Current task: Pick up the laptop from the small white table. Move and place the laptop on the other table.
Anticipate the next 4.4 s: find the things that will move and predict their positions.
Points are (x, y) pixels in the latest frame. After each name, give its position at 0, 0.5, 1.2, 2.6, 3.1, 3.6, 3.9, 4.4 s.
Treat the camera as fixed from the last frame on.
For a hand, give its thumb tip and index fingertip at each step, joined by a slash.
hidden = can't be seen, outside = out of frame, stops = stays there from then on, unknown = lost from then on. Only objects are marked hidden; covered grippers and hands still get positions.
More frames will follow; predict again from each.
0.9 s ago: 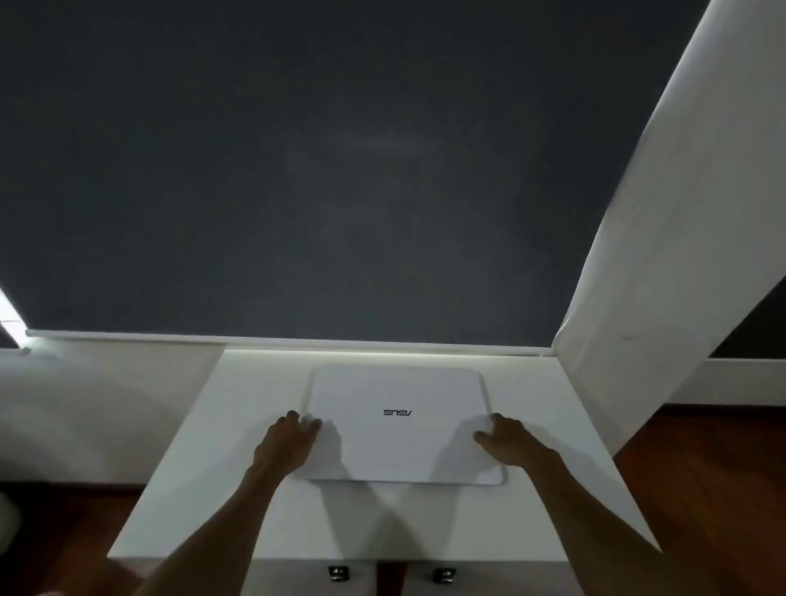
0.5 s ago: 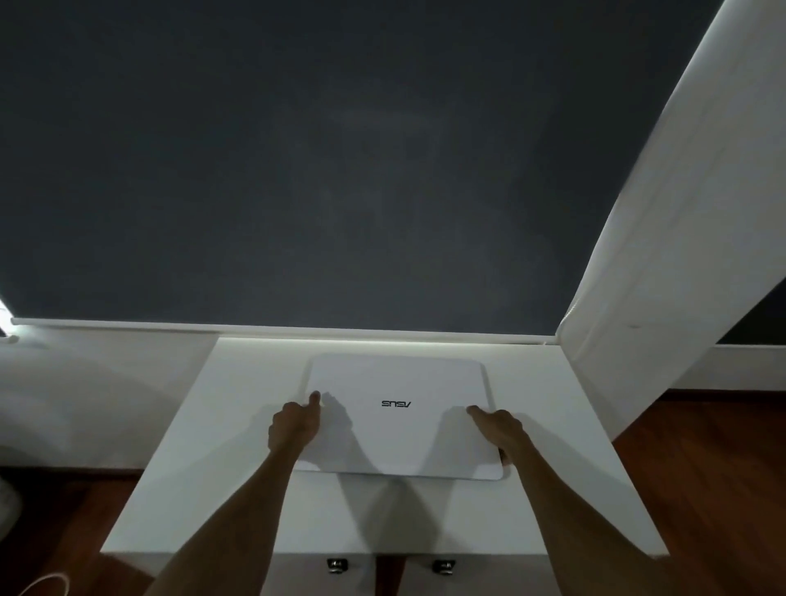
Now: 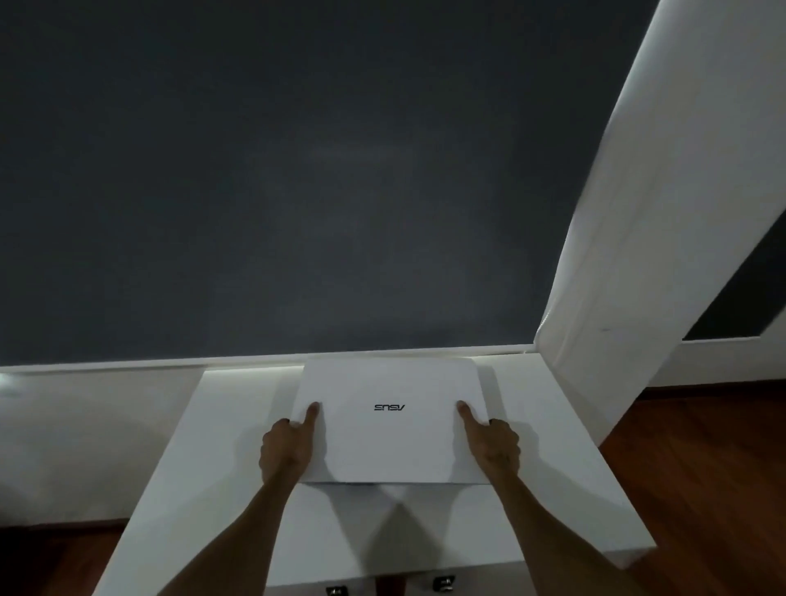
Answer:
white ASUS laptop: (391, 417) (508, 369) outside outside outside outside outside outside
left hand: (314, 404)/(296, 434) (418, 340)/(400, 352) outside outside outside outside outside outside
right hand: (462, 402)/(481, 435) (618, 375)/(616, 402) outside unknown

